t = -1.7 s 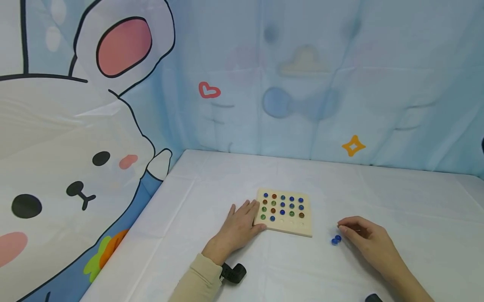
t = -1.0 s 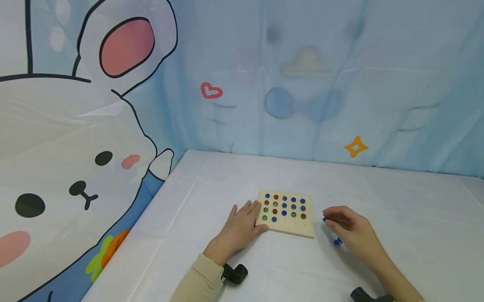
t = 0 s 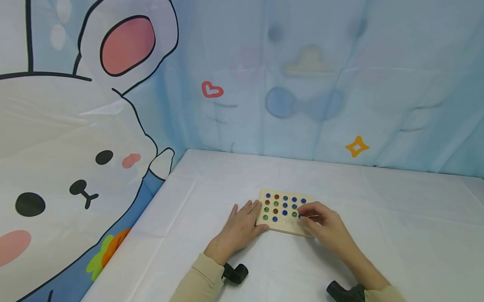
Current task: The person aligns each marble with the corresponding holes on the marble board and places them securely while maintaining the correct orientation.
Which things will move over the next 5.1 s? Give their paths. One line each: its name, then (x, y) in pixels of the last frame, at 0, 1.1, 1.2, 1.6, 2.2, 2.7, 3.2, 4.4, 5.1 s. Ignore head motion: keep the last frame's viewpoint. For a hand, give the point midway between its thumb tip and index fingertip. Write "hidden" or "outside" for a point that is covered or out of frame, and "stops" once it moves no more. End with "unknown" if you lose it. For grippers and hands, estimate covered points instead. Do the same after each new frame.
blue glass marble: (300, 216) (284, 220) stops
right hand: (311, 212) (295, 217) (294, 218) (294, 219) (294, 218) (297, 217) (307, 215) (336, 220) (342, 223)

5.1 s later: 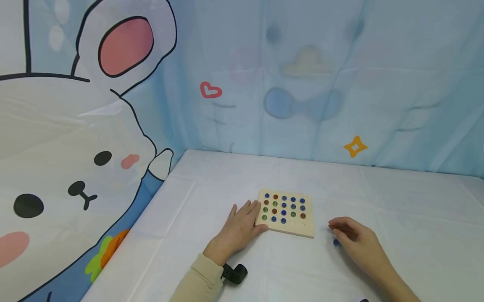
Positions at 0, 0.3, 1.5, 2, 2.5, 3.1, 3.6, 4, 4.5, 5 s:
blue glass marble: (340, 239) (340, 239) (336, 237) (335, 236) (334, 232) (326, 225) (314, 221) (304, 219) (298, 220) (294, 221)
right hand: (341, 223) (347, 227) (344, 233) (344, 232) (343, 228) (336, 221) (325, 217) (315, 217) (309, 217) (305, 220)

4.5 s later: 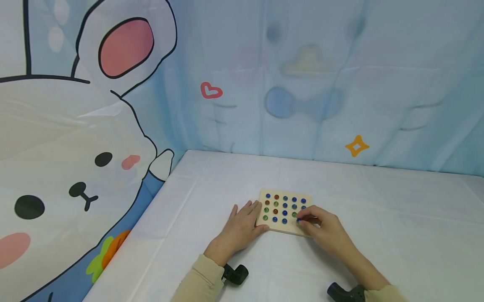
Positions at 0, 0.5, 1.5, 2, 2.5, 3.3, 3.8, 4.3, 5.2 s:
right hand: (310, 217) (306, 220) (306, 221) (313, 219) (328, 217) (342, 222) (345, 228) (342, 231) (342, 235)

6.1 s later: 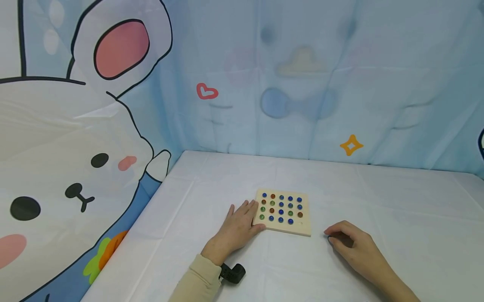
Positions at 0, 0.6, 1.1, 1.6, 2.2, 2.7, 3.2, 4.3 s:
blue glass marble: (329, 237) (329, 236) (329, 236) (329, 234) (315, 222) (304, 220) (301, 222) (300, 223)
right hand: (337, 233) (337, 232) (338, 232) (337, 230) (324, 219) (315, 217) (311, 219) (310, 221)

